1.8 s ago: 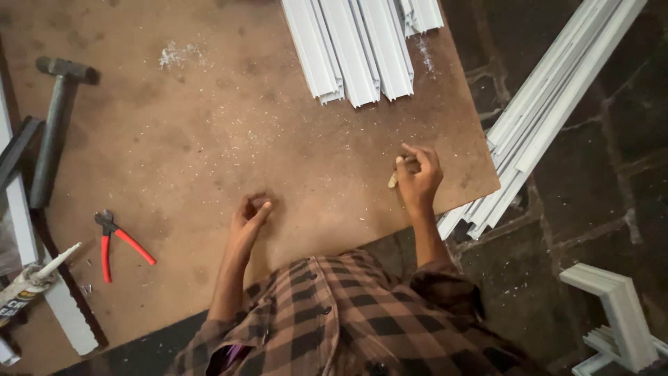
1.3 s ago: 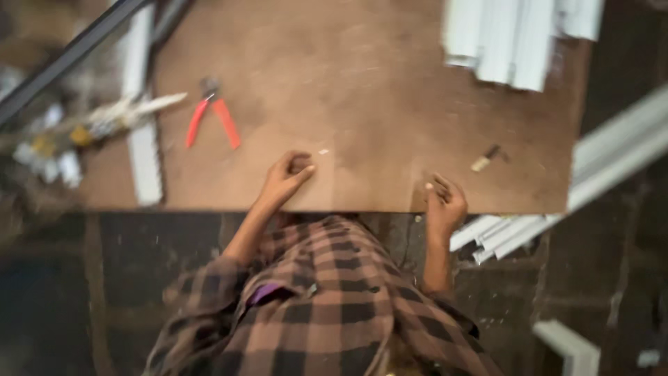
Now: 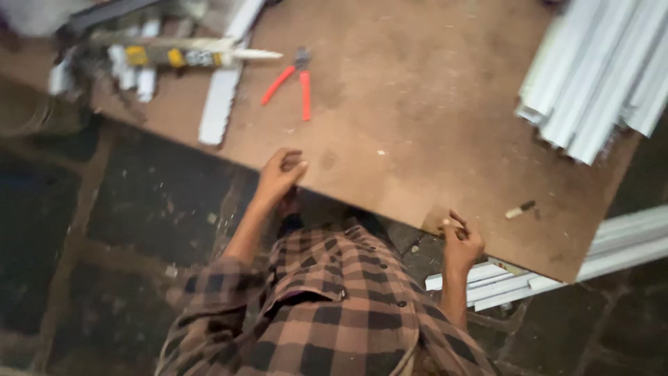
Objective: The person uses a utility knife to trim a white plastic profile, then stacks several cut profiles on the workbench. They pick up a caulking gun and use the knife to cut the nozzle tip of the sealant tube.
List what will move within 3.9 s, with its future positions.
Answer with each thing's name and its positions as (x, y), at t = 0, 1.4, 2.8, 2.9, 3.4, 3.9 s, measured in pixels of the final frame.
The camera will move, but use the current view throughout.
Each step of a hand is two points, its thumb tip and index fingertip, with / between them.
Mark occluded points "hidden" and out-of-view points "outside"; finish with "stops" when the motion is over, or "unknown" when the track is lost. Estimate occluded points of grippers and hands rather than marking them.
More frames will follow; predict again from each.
small utility knife blade: (521, 209) (485, 183) (517, 179) (520, 181) (538, 153) (541, 147)
left hand: (305, 165)/(300, 152) (257, 119)/(256, 112) (514, 184)/(503, 178) (523, 182)/(511, 176) (424, 159)/(421, 145) (397, 149)/(391, 140)
right hand: (447, 222)/(453, 212) (465, 191)/(466, 193) (495, 194)/(508, 186) (496, 193)/(507, 183) (537, 149)/(522, 150) (547, 142)/(524, 146)

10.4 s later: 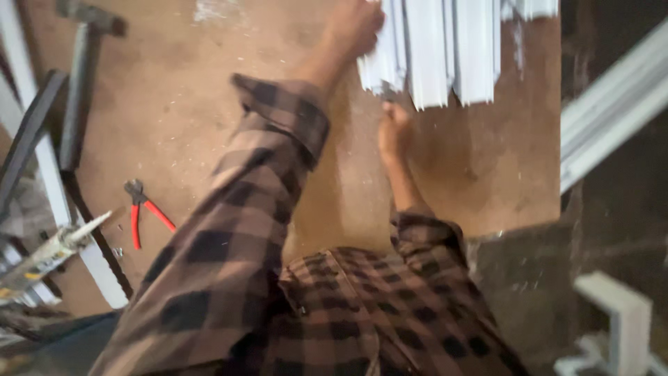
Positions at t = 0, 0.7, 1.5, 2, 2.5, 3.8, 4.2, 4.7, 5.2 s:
small utility knife blade: (387, 96) (389, 170) (290, 192) (330, 207) (395, 199) (231, 216) (202, 224) (155, 211) (161, 207)
caulking gun with sealant tube: (29, 269) (29, 269) (29, 269) (29, 269) (29, 269) (29, 269) (51, 254) (42, 267) (38, 268)
right hand: (383, 85)/(379, 96) (388, 170)/(382, 183) (292, 197)/(295, 209) (331, 213)/(330, 223) (393, 202)/(386, 211) (230, 221)/(230, 221) (196, 226)/(201, 218) (161, 215)/(162, 217) (168, 210)/(169, 221)

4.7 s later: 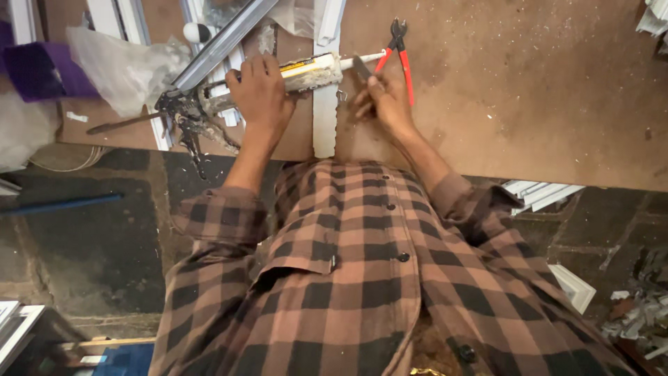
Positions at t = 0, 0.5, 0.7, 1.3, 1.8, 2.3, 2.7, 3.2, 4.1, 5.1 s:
small utility knife blade: (364, 72) (360, 71) (361, 71) (376, 64) (504, 52) (370, 68) (385, 76) (404, 62) (460, 67) (457, 70)
left hand: (302, 93)/(269, 59) (303, 91)/(271, 66) (300, 93)/(270, 65) (302, 95)/(271, 65) (306, 92)/(271, 63) (302, 91)/(271, 63) (295, 97)/(273, 67) (302, 99)/(272, 69) (318, 89)/(276, 75) (316, 99)/(276, 78)
right hand: (374, 78)/(366, 82) (365, 78)/(360, 91) (370, 76)/(363, 89) (385, 69)/(378, 83) (500, 60)/(486, 71) (378, 74)/(372, 85) (397, 77)/(389, 91) (413, 68)/(405, 81) (461, 74)/(449, 83) (456, 80)/(444, 89)

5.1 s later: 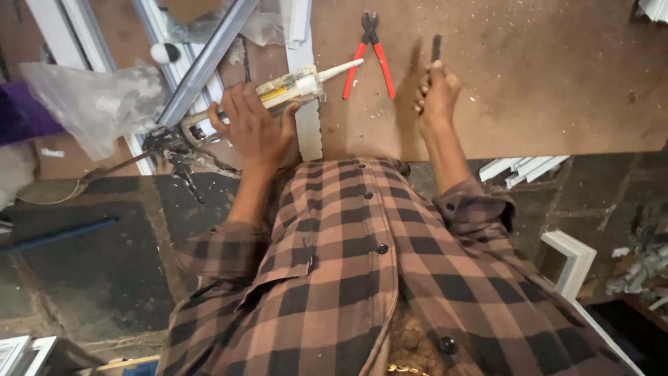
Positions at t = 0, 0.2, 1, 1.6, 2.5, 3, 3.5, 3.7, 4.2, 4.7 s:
small utility knife blade: (436, 53) (402, 57) (385, 55) (385, 60) (366, 62) (348, 77) (323, 96) (329, 74) (319, 83) (324, 84)
caulking gun with sealant tube: (256, 100) (257, 99) (250, 93) (250, 87) (244, 83) (260, 91) (291, 56) (306, 58) (305, 61) (308, 67)
left hand: (297, 101)/(253, 85) (299, 98)/(254, 83) (292, 88)/(249, 79) (287, 79)/(244, 71) (257, 99)/(233, 49) (268, 110)/(244, 84) (309, 90)/(265, 50) (319, 90)/(282, 55) (322, 89)/(280, 62) (336, 114)/(293, 55)
right hand: (437, 63)/(426, 74) (408, 66)/(397, 79) (395, 59)/(394, 66) (396, 65)/(394, 75) (377, 71)/(372, 81) (359, 81)/(356, 92) (343, 97)/(340, 110) (345, 89)/(341, 104) (337, 92)/(333, 107) (341, 92)/(338, 109)

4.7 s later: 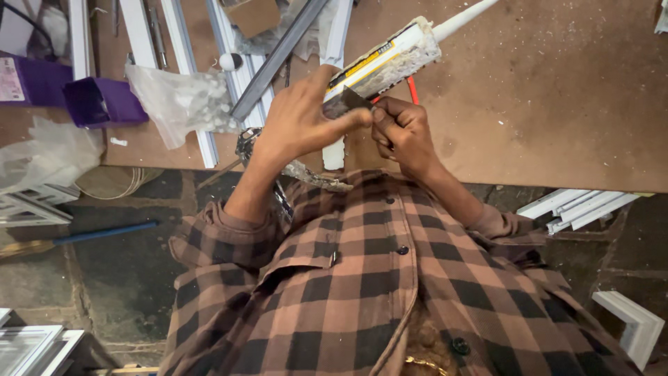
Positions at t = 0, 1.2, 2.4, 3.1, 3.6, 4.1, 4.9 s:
small utility knife blade: (360, 102) (370, 100) (547, 51) (355, 103) (359, 103) (370, 100) (466, 72)
caulking gun with sealant tube: (347, 86) (350, 87) (336, 86) (339, 89) (340, 89) (346, 88) (329, 95)
left hand: (369, 129)/(334, 75) (379, 111)/(325, 100) (364, 108)/(311, 73) (364, 112)/(322, 89) (365, 113)/(317, 94) (377, 112)/(322, 104) (357, 111)/(311, 99)
right hand: (375, 110)/(371, 126) (394, 101)/(385, 115) (541, 72)/(523, 88) (373, 111)/(370, 128) (377, 109)/(372, 125) (392, 102)/(384, 118) (478, 86)/(467, 106)

